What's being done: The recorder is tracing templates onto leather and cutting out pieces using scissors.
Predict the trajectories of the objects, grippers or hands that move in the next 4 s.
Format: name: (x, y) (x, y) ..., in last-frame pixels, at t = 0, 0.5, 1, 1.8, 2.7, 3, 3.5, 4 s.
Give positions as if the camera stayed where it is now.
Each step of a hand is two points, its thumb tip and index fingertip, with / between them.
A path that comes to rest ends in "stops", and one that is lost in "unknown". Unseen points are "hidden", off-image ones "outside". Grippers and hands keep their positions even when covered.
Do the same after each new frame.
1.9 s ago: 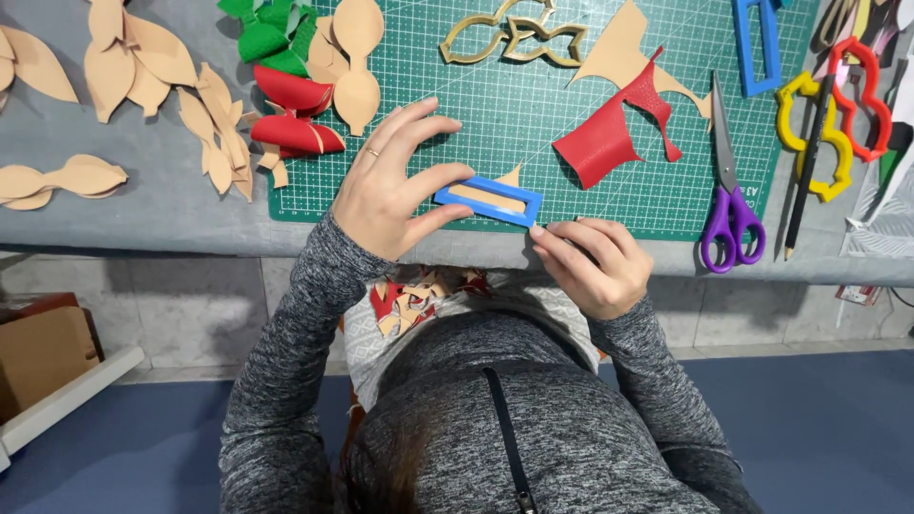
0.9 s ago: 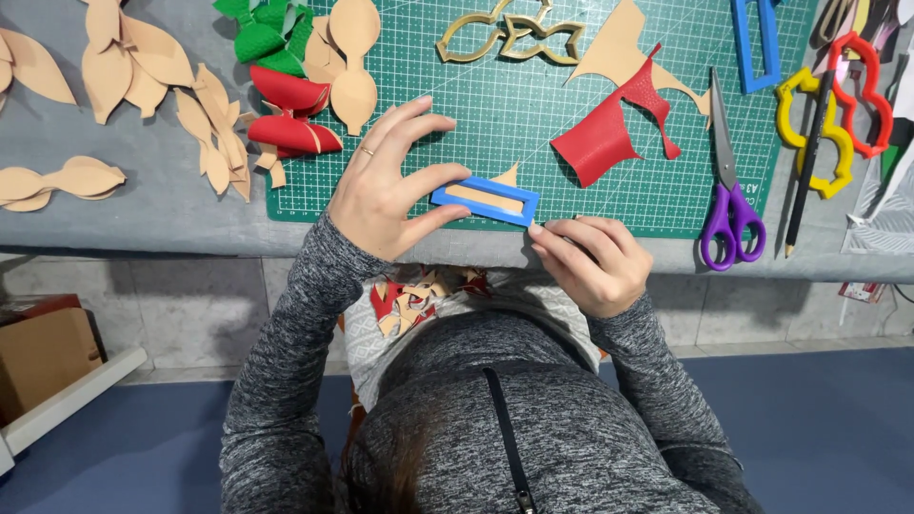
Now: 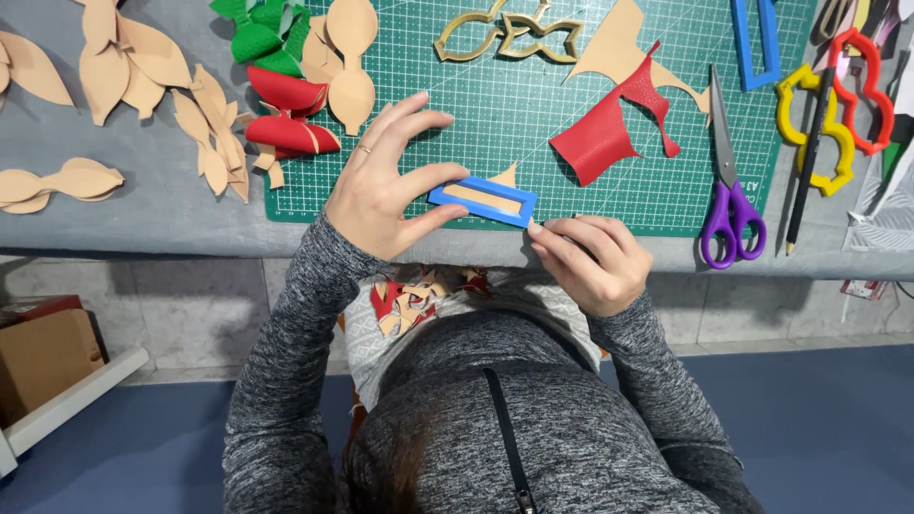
blue rectangular template: (483, 200) (483, 199) (480, 199) (495, 199) (482, 197) (485, 201) (460, 204) (488, 202)
black pencil: (810, 160) (810, 160) (810, 160) (810, 160) (633, 258) (623, 266) (544, 252) (607, 266)
left hand: (462, 211)/(459, 171) (463, 211)/(461, 172) (463, 209)/(459, 174) (482, 213)/(482, 184) (470, 214)/(466, 185) (472, 216)/(467, 186) stops
right hand: (537, 235)/(536, 225) (537, 234)/(538, 225) (516, 226)/(535, 200) (718, 186)/(755, 163) (559, 214)/(591, 215) (554, 215)/(575, 228) (477, 210)/(498, 212) (537, 215)/(561, 223)

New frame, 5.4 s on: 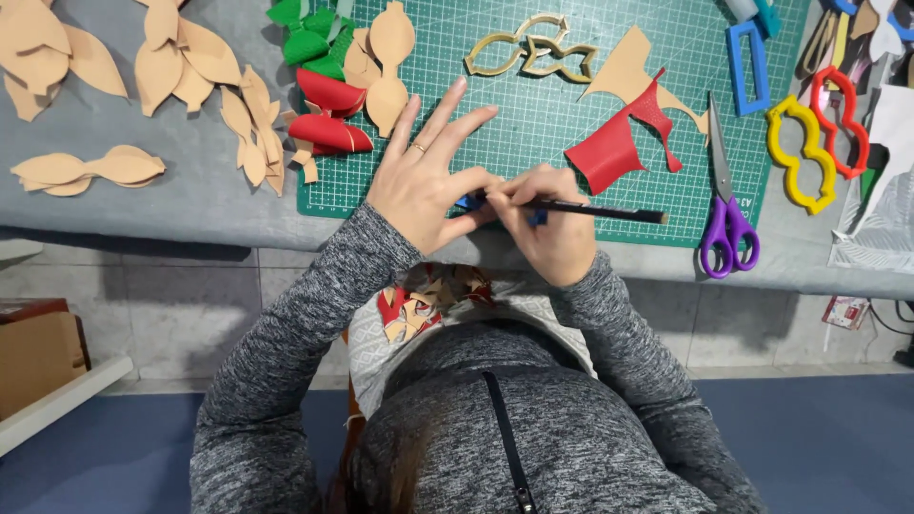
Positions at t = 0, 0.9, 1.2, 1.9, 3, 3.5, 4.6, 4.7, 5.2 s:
blue rectangular template: (500, 207) (504, 204) (533, 270) (792, 184) (785, 187) stops
black pencil: (574, 208) (637, 241) (607, 296) (812, 255) (835, 163) stops
purple-handled scissors: (724, 198) (724, 198) (724, 198) (724, 198) (697, 199) (746, 215) (542, 276) (541, 266) (539, 258)
tan leather piece: (511, 201) (511, 201) (511, 201) (511, 201) (495, 174) (548, 181) (523, 136) (526, 138) (533, 146)
left hand: (485, 216)/(482, 191) (489, 219)/(489, 187) (505, 281)/(509, 247) (479, 223)/(479, 166) (481, 185)/(475, 177) (530, 192)/(525, 194) (525, 187)/(520, 180) (525, 191)/(522, 186) (528, 201)/(524, 196)
right hand: (500, 197)/(531, 195) (556, 216)/(581, 214) (554, 285)/(570, 248) (768, 228)/(798, 213) (692, 249)/(719, 208) (681, 252)/(709, 233) (515, 330)/(522, 303) (510, 323)/(521, 298) (504, 308)/(519, 286)

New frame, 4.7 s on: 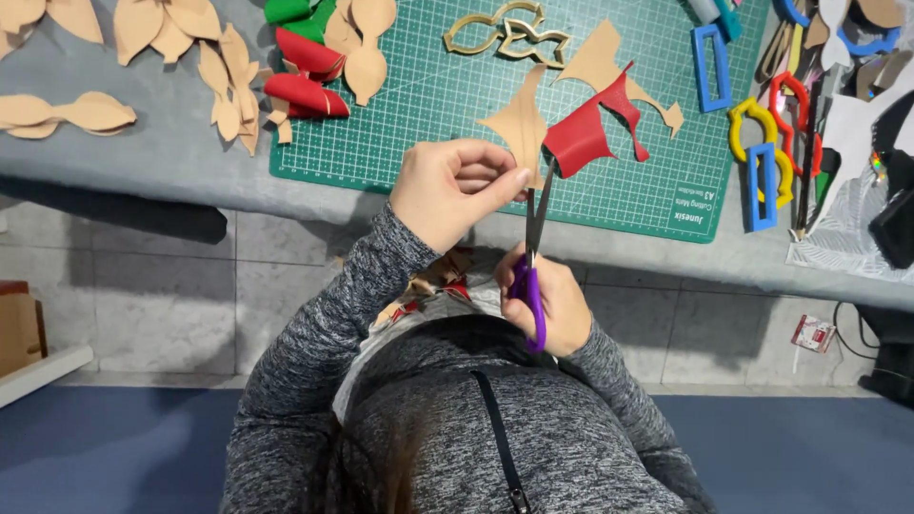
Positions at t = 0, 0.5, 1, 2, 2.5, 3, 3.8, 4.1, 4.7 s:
tan leather piece: (521, 126) (526, 133) (527, 137) (526, 139) (525, 143) (526, 144) (528, 154) (528, 154) (532, 162)
left hand: (518, 178)/(514, 174) (522, 188)/(517, 184) (524, 191)/(521, 187) (526, 190)/(518, 187) (527, 183)/(515, 184) (528, 184)/(515, 184) (531, 178)/(520, 172) (533, 180)/(525, 169) (531, 168)/(525, 153)
right hand: (500, 309)/(510, 288) (495, 294)/(508, 275) (495, 296)/(512, 277) (494, 291)/(514, 282) (494, 291)/(514, 275) (494, 287)/(516, 279) (495, 285)/(521, 274) stops

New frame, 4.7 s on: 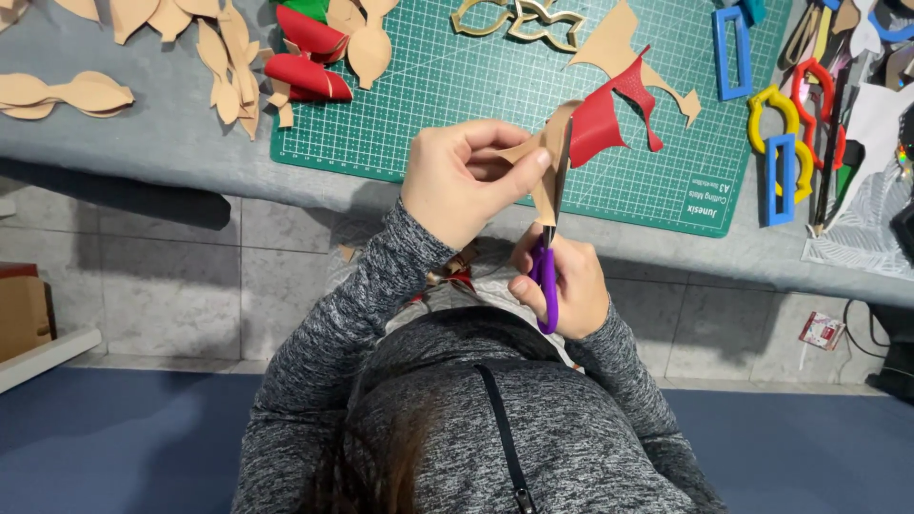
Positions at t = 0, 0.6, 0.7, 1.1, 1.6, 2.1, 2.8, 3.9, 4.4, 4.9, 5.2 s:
purple-handled scissors: (547, 234) (547, 233) (545, 232) (553, 225) (557, 222) (557, 216) (569, 235) (599, 178) (548, 258) (603, 178) (600, 157)
tan leather piece: (544, 154) (543, 155) (541, 156) (550, 173) (549, 181) (547, 180) (516, 171) (408, 160) (421, 168) (463, 175) (508, 185)
thin tan leather offcut: hidden hidden hidden hidden hidden hidden hidden (521, 125) (506, 188) hidden hidden
left hand: (541, 160)/(535, 144) (541, 155)/(536, 142) (540, 149)/(536, 138) (549, 163)/(545, 154) (551, 167)/(546, 161) (550, 172)/(544, 162) (533, 175)/(525, 182) (429, 161)/(427, 155) (427, 172)/(420, 144) (468, 183)/(463, 145) (501, 194)/(496, 138)
right hand: (503, 282)/(527, 268) (501, 274)/(524, 270) (503, 275)/(524, 271) (508, 279)/(530, 262) (507, 271)/(530, 257) (513, 262)/(529, 254) (549, 301)/(566, 278) (544, 207)/(568, 178) (517, 279)/(524, 240) (530, 229)/(564, 213) (522, 199)/(569, 186)

